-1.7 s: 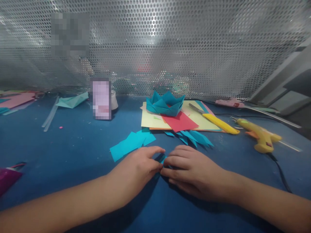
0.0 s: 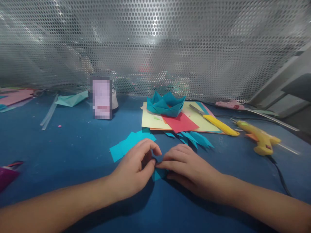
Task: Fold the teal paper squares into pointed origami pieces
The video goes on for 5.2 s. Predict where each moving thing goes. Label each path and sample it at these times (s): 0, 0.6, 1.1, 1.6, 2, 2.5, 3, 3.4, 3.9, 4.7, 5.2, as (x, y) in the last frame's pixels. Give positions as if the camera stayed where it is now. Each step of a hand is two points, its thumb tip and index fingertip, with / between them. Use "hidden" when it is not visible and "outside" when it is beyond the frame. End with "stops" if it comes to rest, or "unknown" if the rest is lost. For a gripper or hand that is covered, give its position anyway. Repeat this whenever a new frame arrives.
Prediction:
small folded teal paper: (158, 173) (163, 175) (162, 169) (161, 167) (160, 166) (161, 165) (160, 166) (161, 164) (162, 164) (163, 168) (169, 171)
left hand: (153, 160)/(159, 158) (158, 166)/(164, 164) (155, 167)/(164, 171) (154, 170)/(158, 170) (153, 171)/(157, 168) (157, 170)/(158, 170) (157, 173)/(157, 169) (156, 173)/(157, 169) (156, 171)/(158, 169) (157, 172)/(160, 174) (156, 194)/(163, 182)
right hand: (167, 173)/(157, 170) (172, 174)/(169, 178) (170, 178)/(166, 179) (165, 177)/(166, 180) (164, 171)/(167, 176) (163, 171)/(168, 176) (164, 171)/(168, 174) (168, 175)/(161, 176) (168, 178)/(170, 184) (168, 163)/(155, 156) (175, 163)/(164, 162)

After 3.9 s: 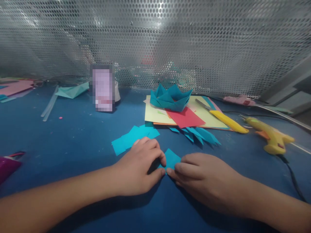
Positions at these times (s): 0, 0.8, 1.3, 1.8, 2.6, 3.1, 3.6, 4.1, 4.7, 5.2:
small folded teal paper: (170, 161) (171, 166) (177, 169) (181, 176) (180, 178) stops
left hand: (162, 169)/(164, 166) (163, 170)/(167, 173) (162, 193)/(169, 180) (163, 196)/(171, 177) (158, 197)/(169, 178) (157, 190)/(169, 179) unknown
right hand: (176, 177)/(177, 182) (177, 161)/(162, 152) (185, 161)/(171, 159) (177, 161)/(174, 164) (183, 164)/(175, 168) (184, 165)/(174, 168) (187, 166)/(176, 170) (188, 171)/(175, 169) (182, 166)/(172, 164) (178, 165)/(175, 169)

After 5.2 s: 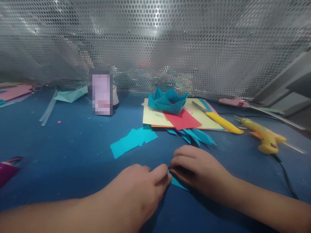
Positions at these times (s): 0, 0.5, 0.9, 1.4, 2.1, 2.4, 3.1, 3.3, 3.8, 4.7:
small folded teal paper: (175, 180) (172, 179) (173, 179) (173, 180) (174, 178) (176, 177) (173, 176) (177, 174) (174, 172) (174, 169)
left hand: (150, 189)/(164, 185) (154, 198)/(163, 186) (155, 204)/(157, 196) (157, 196)/(164, 185) (154, 192)/(160, 190) (152, 189)/(167, 179) (150, 187)/(162, 182) (151, 191)/(159, 190) (154, 176)/(169, 179) (156, 174)/(174, 182)
right hand: (173, 166)/(171, 170) (180, 174)/(169, 171) (181, 175)/(174, 174) (181, 176)/(176, 179) (185, 176)/(185, 184) (189, 178)/(200, 186) (180, 166)/(173, 171) (181, 161)/(177, 163) (177, 172)/(175, 169) (184, 177)/(178, 182)

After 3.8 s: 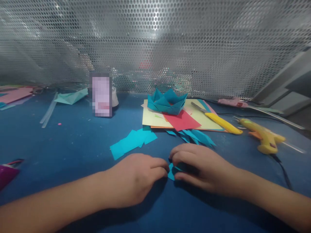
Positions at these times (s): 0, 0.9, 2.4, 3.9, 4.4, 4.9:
small folded teal paper: (173, 172) (173, 169) (173, 167) (177, 168) (171, 164) (169, 165)
left hand: (154, 176)/(168, 180) (155, 175)/(173, 183) (155, 184)/(174, 185) (154, 188)/(172, 186) (157, 199)/(179, 181) (165, 209)/(180, 181)
right hand: (176, 173)/(174, 169) (183, 177)/(177, 182) (178, 172)/(183, 175) (188, 155)/(177, 152) (182, 155)/(173, 150) (182, 157)/(173, 144)

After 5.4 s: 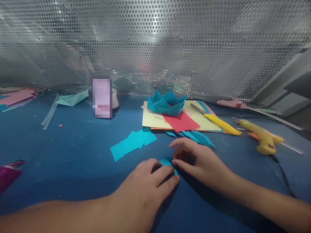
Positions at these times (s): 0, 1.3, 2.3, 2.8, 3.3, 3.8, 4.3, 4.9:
small folded teal paper: (169, 166) (172, 172) (171, 170) (171, 170) (171, 170) (168, 169) (166, 166) (166, 174)
left hand: (161, 203)/(178, 177) (161, 196)/(170, 173) (162, 195)/(169, 172) (161, 193)/(169, 171) (159, 190)/(170, 170) (156, 186)/(169, 170) (161, 173)/(155, 171) (161, 168)/(156, 165)
right hand: (176, 160)/(170, 149) (174, 160)/(168, 165) (178, 164)/(173, 167) (179, 166)/(174, 167) (179, 171)/(175, 173) (176, 167)/(166, 166) (171, 170)/(168, 166) (172, 171)/(167, 175)

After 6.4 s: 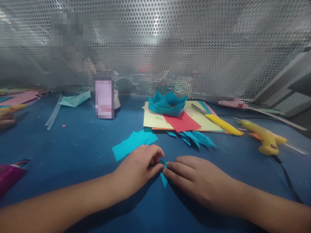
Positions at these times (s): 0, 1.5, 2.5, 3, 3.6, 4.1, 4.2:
left hand: (159, 166)/(161, 161) (164, 165)/(162, 169) (159, 171)/(164, 171) (158, 172)/(164, 173) (160, 171)/(158, 172) (162, 174)/(158, 175) (162, 174)/(157, 176)

